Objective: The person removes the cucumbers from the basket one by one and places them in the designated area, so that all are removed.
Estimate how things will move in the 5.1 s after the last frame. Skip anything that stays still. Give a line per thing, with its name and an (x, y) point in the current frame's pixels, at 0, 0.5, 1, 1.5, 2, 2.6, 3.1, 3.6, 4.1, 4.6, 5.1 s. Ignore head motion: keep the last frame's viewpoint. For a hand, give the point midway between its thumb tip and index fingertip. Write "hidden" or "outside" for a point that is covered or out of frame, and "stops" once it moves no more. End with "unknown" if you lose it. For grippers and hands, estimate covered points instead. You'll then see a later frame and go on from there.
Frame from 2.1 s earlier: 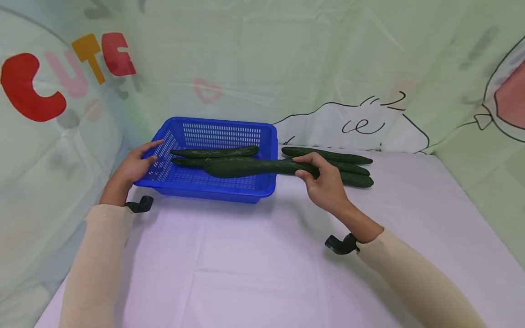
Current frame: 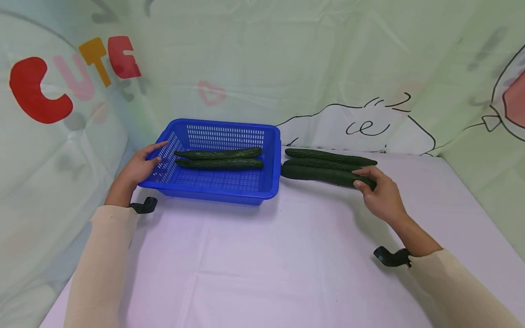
right hand: (367, 177) (359, 179) (356, 183) (357, 184) (356, 185) (357, 187) (353, 188) (338, 186) (304, 169) (274, 164) (261, 163)

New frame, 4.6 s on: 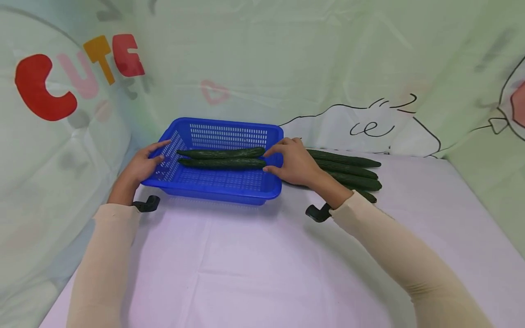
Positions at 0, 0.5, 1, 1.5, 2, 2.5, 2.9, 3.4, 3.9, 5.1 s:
right hand: (277, 164) (263, 163) (255, 162) (256, 164) (253, 167) (254, 174) (254, 173) (251, 169) (247, 164) (246, 170)

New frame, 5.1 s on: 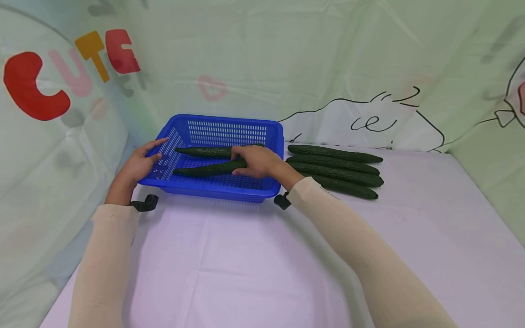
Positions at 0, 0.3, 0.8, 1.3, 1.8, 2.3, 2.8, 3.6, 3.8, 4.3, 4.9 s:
long dark green cucumber: (218, 169) (218, 167) (218, 166) (217, 161) (216, 158) (215, 152) (214, 144) (220, 154) (221, 156) (225, 159) (239, 160)
right hand: (245, 168) (245, 167) (245, 164) (247, 158) (248, 156) (249, 150) (250, 145) (258, 156) (260, 159) (266, 164) (286, 168)

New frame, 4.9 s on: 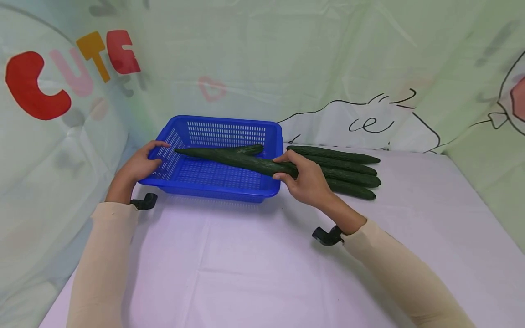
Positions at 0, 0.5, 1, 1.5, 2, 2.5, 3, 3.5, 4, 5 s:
long dark green cucumber: (240, 160) (261, 164) (288, 165) (313, 168) (329, 168) (341, 170) (343, 174) (331, 185) (327, 190) (327, 190)
right hand: (286, 168) (307, 172) (329, 173) (351, 178) (370, 179) (380, 182) (382, 184) (366, 191) (359, 193) (359, 192)

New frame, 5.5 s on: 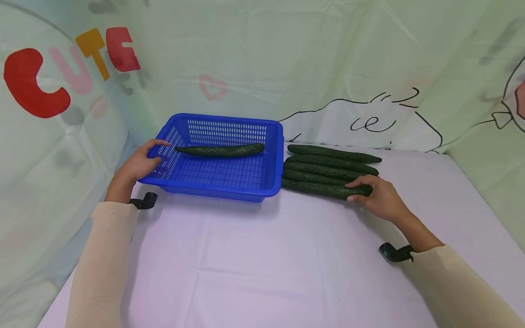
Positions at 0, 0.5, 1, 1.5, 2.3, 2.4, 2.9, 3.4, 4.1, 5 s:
right hand: (361, 194) (360, 195) (360, 196) (358, 197) (359, 192) (357, 189) (330, 177) (295, 156) (269, 149) (260, 150)

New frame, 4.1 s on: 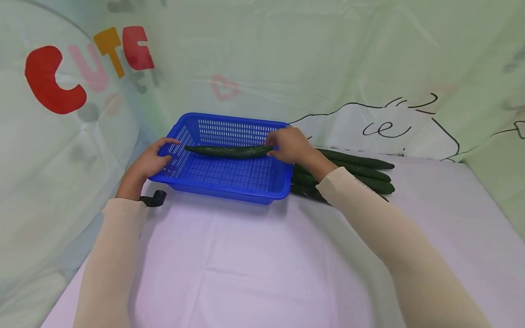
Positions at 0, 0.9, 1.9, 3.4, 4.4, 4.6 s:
right hand: (279, 151) (269, 152) (270, 157) (261, 158) stops

